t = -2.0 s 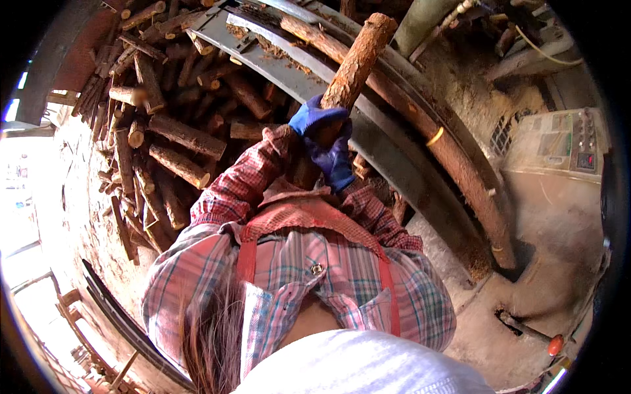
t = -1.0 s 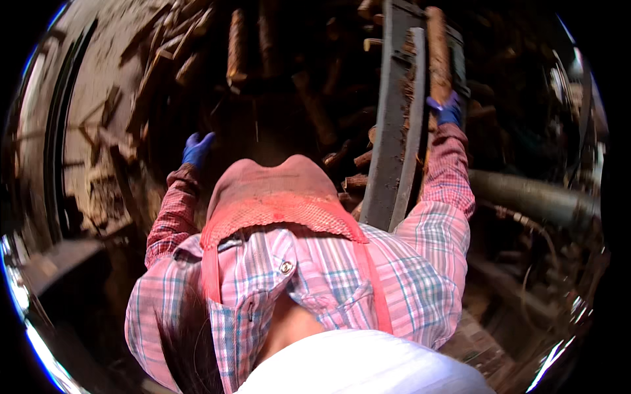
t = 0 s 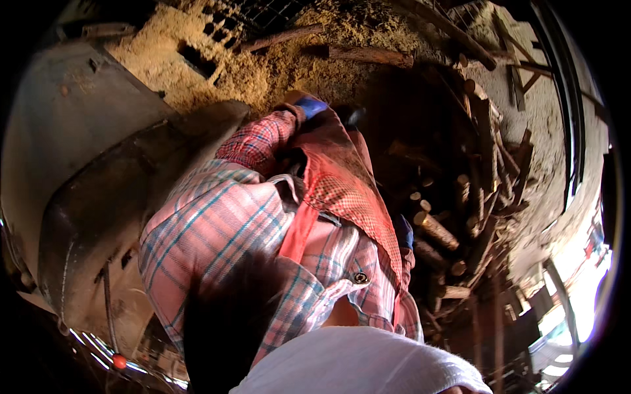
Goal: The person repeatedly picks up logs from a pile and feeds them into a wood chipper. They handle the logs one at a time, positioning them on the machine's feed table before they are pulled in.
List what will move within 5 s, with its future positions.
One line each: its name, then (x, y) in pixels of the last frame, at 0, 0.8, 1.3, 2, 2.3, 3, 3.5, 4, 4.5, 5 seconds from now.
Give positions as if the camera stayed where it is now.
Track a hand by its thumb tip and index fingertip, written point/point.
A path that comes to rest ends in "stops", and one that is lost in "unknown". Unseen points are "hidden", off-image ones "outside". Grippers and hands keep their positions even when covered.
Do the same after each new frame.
long slender log: (281, 38) (281, 38) (270, 42) (321, 39) (332, 31) (210, 190) (306, 302) (317, 326) (294, 318) (265, 315)
left hand: (320, 107)/(318, 109) (262, 76)/(254, 85) (229, 68)/(230, 72) (233, 37)/(221, 42) (207, 12)/(190, 20) (226, 170)/(218, 171) (309, 293)/(290, 305) (333, 338)/(330, 355) (358, 266)/(369, 273) (355, 188)/(360, 180)
right hand: (400, 217)/(397, 217) (356, 78)/(359, 71) (301, 43)/(299, 35) (349, 66)/(355, 64) (363, 59)/(370, 56) (277, 151)/(259, 142) (268, 322)/(254, 330) (318, 321)/(318, 318) (283, 304)/(277, 318) (314, 205)/(313, 214)

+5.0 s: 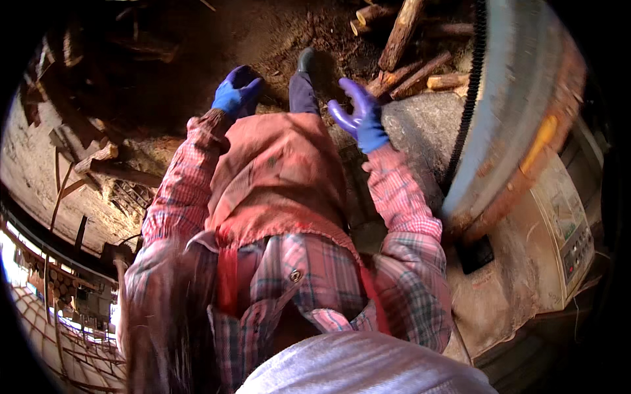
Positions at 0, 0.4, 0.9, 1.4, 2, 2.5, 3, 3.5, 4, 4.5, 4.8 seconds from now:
thick rough log: (401, 34) (401, 42) (377, 44) (273, 58) hidden (547, 175) stops
scuffed bark log: (392, 79) (392, 79) (392, 79) (392, 79) (392, 79) (392, 79) (393, 87) (356, 81) (244, 98) hidden hidden
left hand: (260, 81)/(248, 69) (276, 89)/(270, 84) (308, 73)/(304, 66) (238, 51)/(256, 36) outside (318, 69)/(313, 61) (296, 87)/(292, 83) (291, 86)/(288, 85) (226, 75)/(234, 66) unknown
right hand: (333, 104)/(345, 81) (386, 59)/(413, 65) (379, 44)/(384, 42) (282, 130)/(297, 88) unknown

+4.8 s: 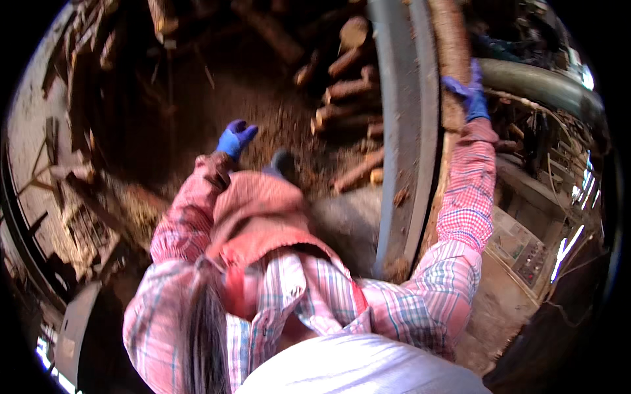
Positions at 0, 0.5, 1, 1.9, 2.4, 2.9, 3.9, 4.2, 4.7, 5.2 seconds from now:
scuffed bark log: (451, 54) (452, 123) (452, 123) (452, 123) (452, 123) hidden hidden hidden hidden hidden
brown bark log: (347, 110) (347, 110) (355, 93) (234, 53) (447, 5) (450, 68) (450, 68) (450, 68) (450, 68) hidden
brown bark log: (350, 122) (350, 122) (350, 122) (350, 122) (350, 122) (350, 122) (314, 119) (235, 150) outside (450, 18)
left hand: (254, 129)/(245, 123) (193, 170)/(195, 173) (198, 244)/(198, 247) (225, 28)/(228, 28) (295, 93)/(290, 90) (231, 138)/(231, 140) (246, 146)/(248, 147) (229, 134)/(230, 140) outside (278, 83)/(265, 76)
right hand: (445, 75)/(470, 59) (300, 119)/(306, 120) (348, 89)/(349, 95) (242, 126)/(259, 94) (437, 25)/(463, 15) (287, 114)/(293, 102) (323, 127)/(310, 132) (263, 164)/(246, 171) outside (437, 23)/(457, 12)

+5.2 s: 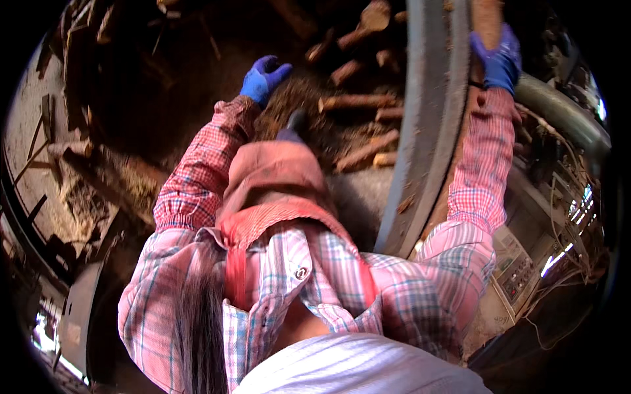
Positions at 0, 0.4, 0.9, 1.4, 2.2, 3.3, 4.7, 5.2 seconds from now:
brown bark log: (486, 30) (460, 92) (460, 92) (460, 92) (460, 92) hidden hidden hidden
orange-patched bark log: (358, 101) (358, 101) (345, 99) (227, 113) outside hidden hidden (477, 130)
rough brown log: (389, 113) (389, 113) (389, 113) (389, 113) (389, 113) (389, 113) (322, 118) (213, 134)
reddish bark log: (367, 151) (367, 151) (367, 151) (367, 151) (367, 151) (367, 151) (350, 141) (238, 127)
left hand: (287, 70)/(274, 60) (201, 141)/(203, 141) (189, 212)/(181, 210) (196, 114)/(211, 118) (370, 25)/(349, 7) (286, 102)/(279, 88) (312, 122)/(307, 113) (211, 123)/(220, 128)
right hand: (471, 32)/(494, 25) (283, 121)/(287, 126) (336, 106)/(333, 109) (260, 118)/(232, 124) unknown

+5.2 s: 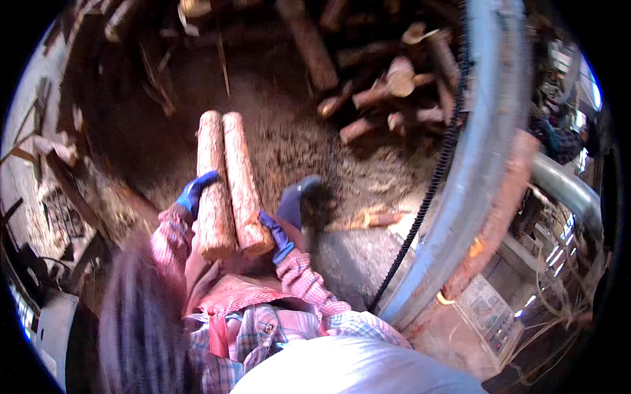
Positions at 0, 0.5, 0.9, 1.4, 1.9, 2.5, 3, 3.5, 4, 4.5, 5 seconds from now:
rough brown log: (213, 182) (269, 5) outside (557, 59) (492, 105) (457, 105) (541, 100) (505, 30) (534, 89) stops
reddish bark log: (245, 182) (564, 129) (560, 94) (550, 163) (547, 232) (547, 232) (547, 232) (547, 232) hidden hidden hidden
left hand: (214, 174)/(223, 180) (211, 3)/outside unknown
right hand: (260, 215)/(248, 216) (470, 176)/(460, 141) (515, 134)/(532, 126) (497, 162)/(525, 155) (470, 158)/(488, 154) (431, 197)/(481, 172) (548, 137)/(566, 127) (498, 81)/(519, 72) (500, 42)/(515, 29) (461, 18)/(481, 11) outside

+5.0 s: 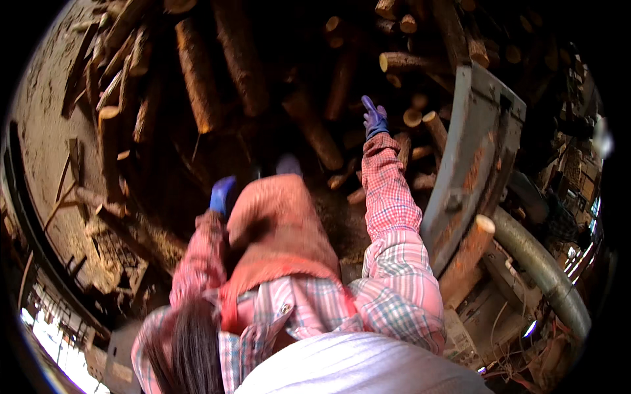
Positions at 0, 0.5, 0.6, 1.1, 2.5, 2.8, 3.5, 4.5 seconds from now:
yellowish bark log: (409, 62) (408, 62) (411, 66) (318, 158) (448, 273) (448, 273) hidden hidden
reddish bark log: (357, 196) (357, 196) (357, 196) (357, 196) (357, 196) (357, 196) (347, 185) (492, 231)
left hand: (234, 189)/(232, 186) (237, 213)/(236, 217) (239, 205)/(237, 209) (285, 146)/(291, 154) (264, 238)/(264, 236) (228, 264)/(228, 267) (223, 257)/(221, 257) (441, 277)/(443, 248)
right hand: (369, 97)/(376, 99) (405, 57)/(398, 57) (409, 62)/(404, 61) (314, 191)/(307, 184) (361, 274)/(386, 261) (319, 208)/(332, 202) (347, 195)/(339, 192) (472, 249)/(503, 240)

